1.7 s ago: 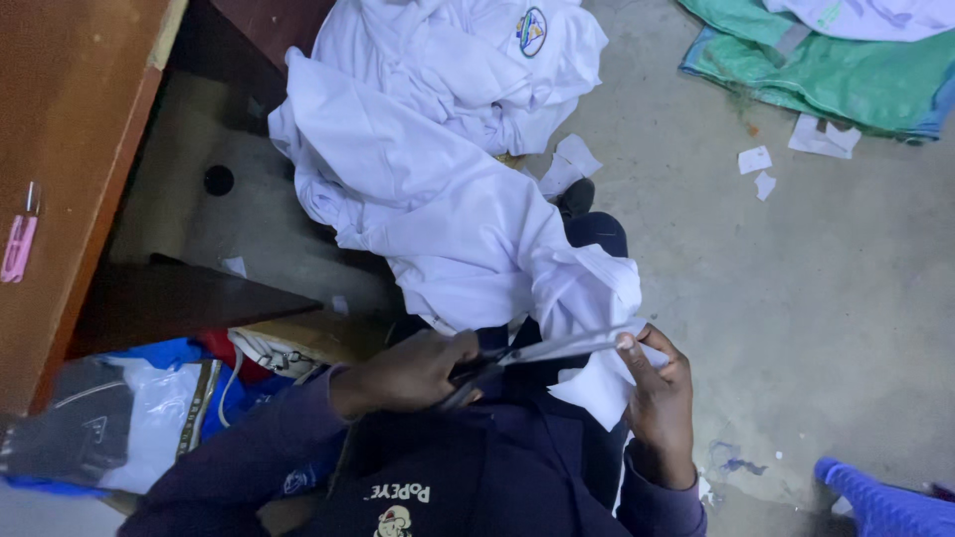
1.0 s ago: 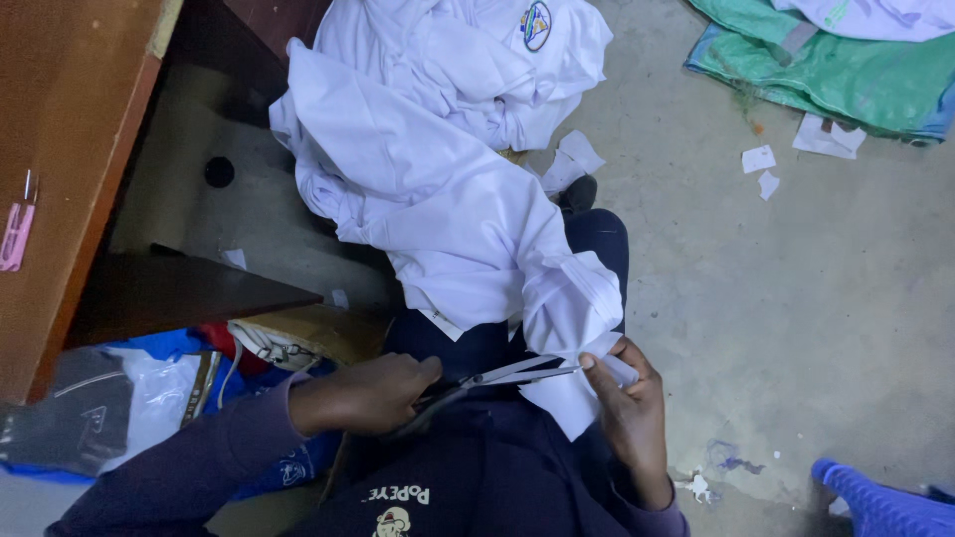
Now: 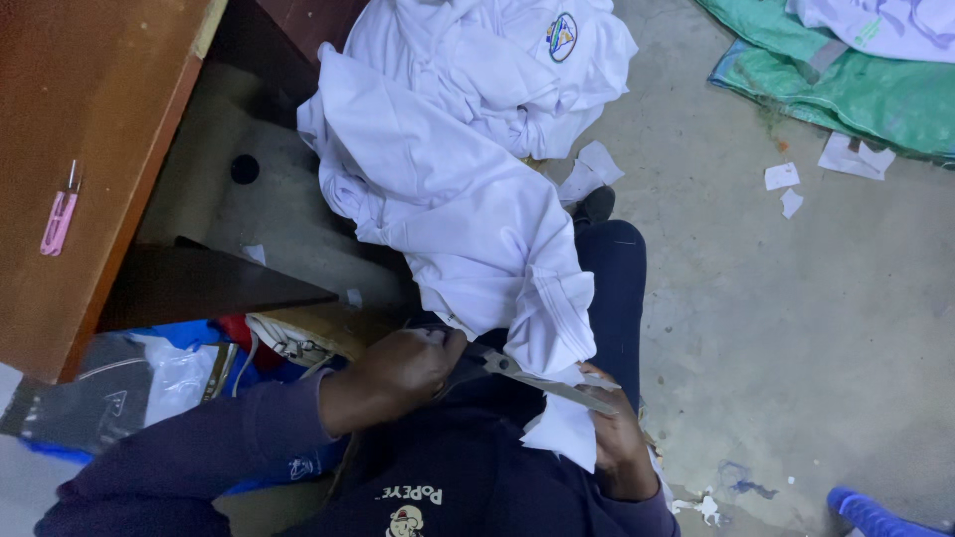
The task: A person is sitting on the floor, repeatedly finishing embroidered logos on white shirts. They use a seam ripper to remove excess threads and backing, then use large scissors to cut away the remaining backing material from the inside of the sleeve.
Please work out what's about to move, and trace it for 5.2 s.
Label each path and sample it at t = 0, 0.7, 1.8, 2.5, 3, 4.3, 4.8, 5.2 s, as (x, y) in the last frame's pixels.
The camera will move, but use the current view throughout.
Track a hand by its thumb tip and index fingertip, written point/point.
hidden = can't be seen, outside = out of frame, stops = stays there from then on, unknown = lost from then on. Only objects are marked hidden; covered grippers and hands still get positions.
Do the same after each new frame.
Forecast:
large scissors with black and pink handles: (500, 364) (468, 348) (452, 315) (436, 327) (424, 342) (152, 150) (83, 112) (88, 107)
white embroidered shirt: (455, 216) (469, 216) (430, 205) (421, 198) (420, 195) (422, 209) (430, 203) (439, 203)
white embroidery backing scrap: (563, 431) (608, 375) (516, 317) (515, 319) (519, 332) (504, 355) (568, 353) (582, 376)
left hand: (451, 370)/(451, 355) (427, 377)/(437, 331) (421, 363)/(419, 332) (380, 359)/(397, 328) (382, 370)/(396, 335) (159, 210)/(133, 206) (111, 145)/(92, 134) (512, 259)/(507, 262)
right hand: (580, 388)/(576, 366) (635, 335)/(640, 337) (521, 274)/(522, 278) (515, 273)/(525, 286) (524, 281)/(529, 297) (509, 316)/(509, 314) (555, 333)/(564, 322) (590, 341)/(597, 329)

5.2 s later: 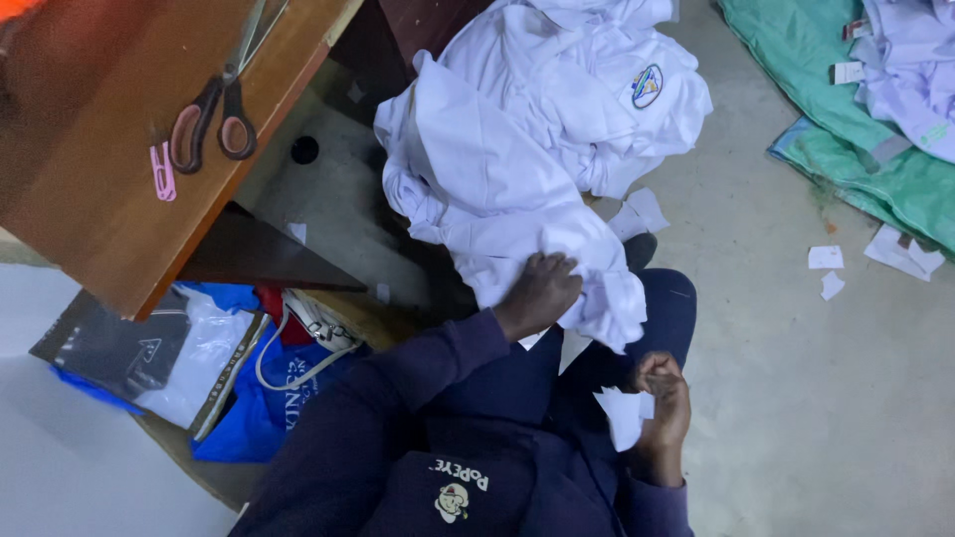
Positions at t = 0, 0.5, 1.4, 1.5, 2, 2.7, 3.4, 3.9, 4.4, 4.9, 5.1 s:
small pink thread snips: (161, 164) (161, 164) (161, 164) (161, 164) (161, 164) (161, 164) (161, 164) (115, 155) (563, 354) stops
white embroidered shirt: (515, 221) (532, 258) (580, 335) (587, 352) (693, 347) stops
white embroidered shirt with red tag: hidden (499, 115) (509, 115) (546, 132) (585, 273) (535, 231) (525, 227) (517, 225) (529, 227) stops
white embroidery backing scrap: (624, 415) (604, 385) (654, 418) (610, 398) (610, 415) (611, 439) (604, 441) (600, 442) (611, 445) (624, 464) (625, 467)
left hand: (575, 287)/(570, 289) (557, 276)/(554, 271) (445, 85)/(446, 83) (490, 158)/(501, 138) (524, 373)/(527, 368) (443, 227)/(446, 195) (226, 208)/(233, 187) (124, 188)/(137, 200) (561, 362)/(582, 345) stops
right hand: (637, 382)/(647, 372) (610, 355)/(657, 316) (659, 367)/(666, 344) (610, 348)/(608, 307) (663, 471)/(655, 419) (626, 356)/(607, 350) unknown

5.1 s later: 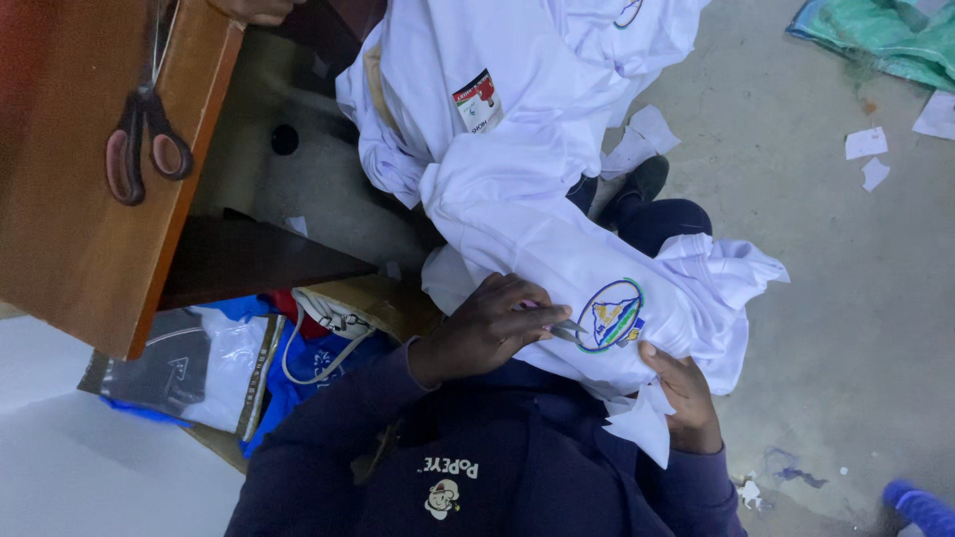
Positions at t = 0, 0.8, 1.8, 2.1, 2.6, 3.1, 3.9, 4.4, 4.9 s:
small pink thread snips: (549, 327) (563, 322) (532, 345) (529, 344) (529, 345) (533, 344) (541, 347) stops
white embroidered shirt with red tag: (504, 185) (504, 185) (486, 180) stops
white embroidery backing scrap: (642, 425) (624, 418) (560, 408) stops
left hand: (550, 337)/(569, 318) (561, 333)/(577, 308) (540, 360)/(536, 324) (538, 359)/(535, 317) (536, 361)/(535, 317) (539, 359)/(541, 316) (543, 359)/(547, 318) stops
right hand: (637, 350)/(625, 324) (631, 345)/(630, 306) (574, 342)/(568, 304) (563, 363)/(568, 325) (569, 341)/(575, 297) (569, 349)/(584, 304) (575, 345)/(586, 305) (572, 344)/(583, 307) (577, 347)/(578, 308)

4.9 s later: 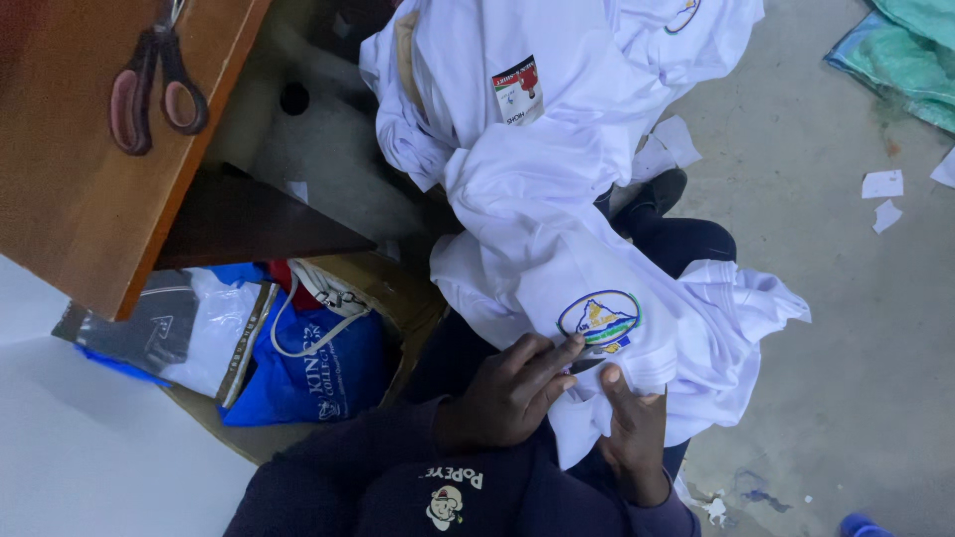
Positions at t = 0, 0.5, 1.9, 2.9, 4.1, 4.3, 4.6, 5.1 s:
right hand: (604, 372)/(606, 329) (611, 365)/(612, 320) (620, 364)/(606, 319) (617, 372)/(599, 341) (593, 409)/(624, 355) (598, 397)/(612, 356) (623, 367)/(583, 355) (603, 391)/(608, 356)

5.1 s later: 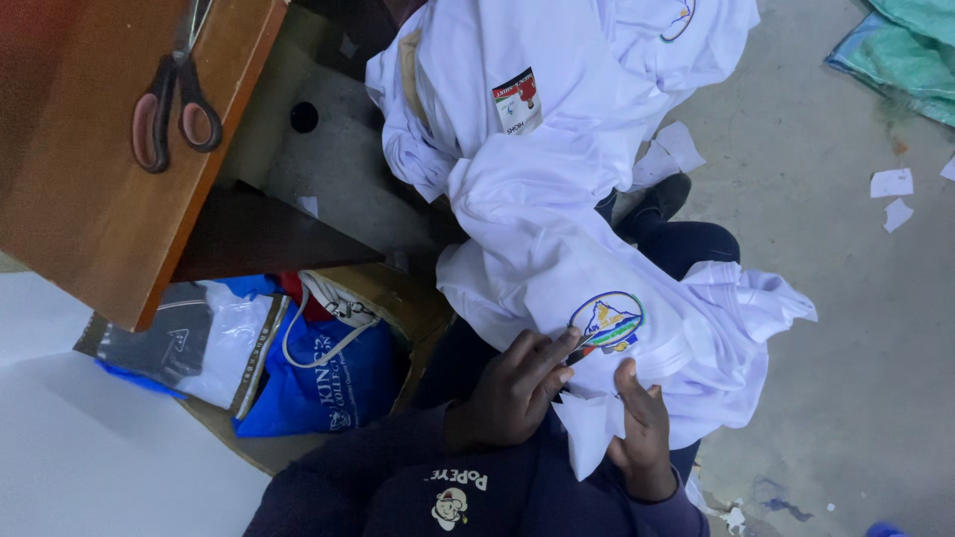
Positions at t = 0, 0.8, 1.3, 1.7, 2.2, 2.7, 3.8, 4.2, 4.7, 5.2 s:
right hand: (606, 391)/(610, 357) (606, 391)/(606, 360) (604, 400)/(610, 356) (602, 402)/(625, 358) (622, 382)/(605, 360) (625, 363)/(585, 358) (631, 370)/(617, 335) (635, 366)/(618, 334) (637, 368)/(622, 331) (610, 389)/(612, 355)

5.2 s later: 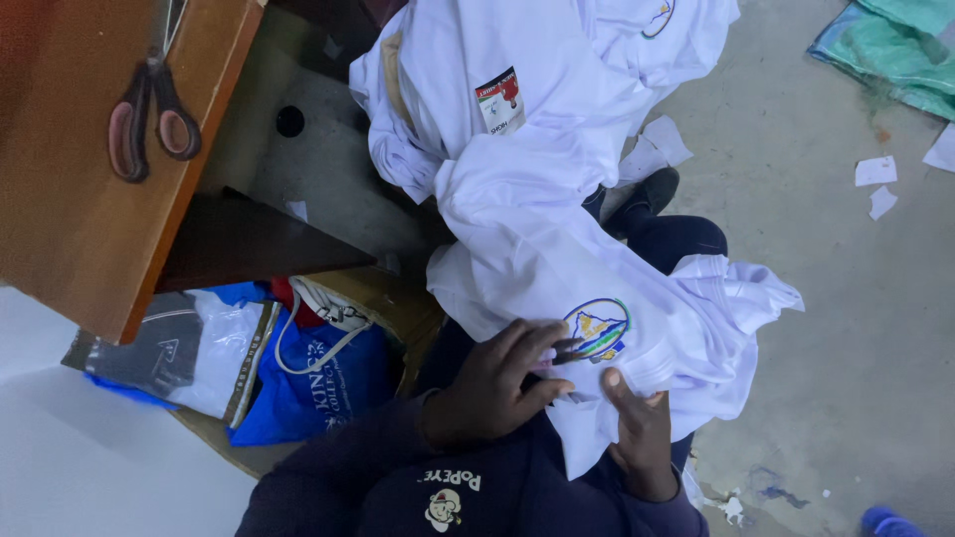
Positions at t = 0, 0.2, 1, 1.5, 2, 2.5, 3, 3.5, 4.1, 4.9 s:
small pink thread snips: (552, 355) (566, 360) (553, 355) (556, 353) (570, 317) (579, 349) (583, 354) stops
white embroidery backing scrap: (582, 434) (572, 433) (573, 424) (577, 423) (599, 425) (603, 429) (611, 438) stops
left hand: (569, 380)/(570, 335) (567, 365)/(576, 344) (557, 369)/(563, 332) (559, 367)/(571, 337) (579, 354)/(596, 303) (584, 368)/(602, 328) stops
right hand: (599, 385)/(600, 351) (587, 369)/(598, 329) (577, 393)/(595, 362) (599, 363)/(610, 321) (629, 365)/(621, 329) (630, 364)/(619, 324) (637, 365)/(619, 326) (638, 365)/(632, 317) (637, 369)/(625, 330) (632, 371)/(624, 333)

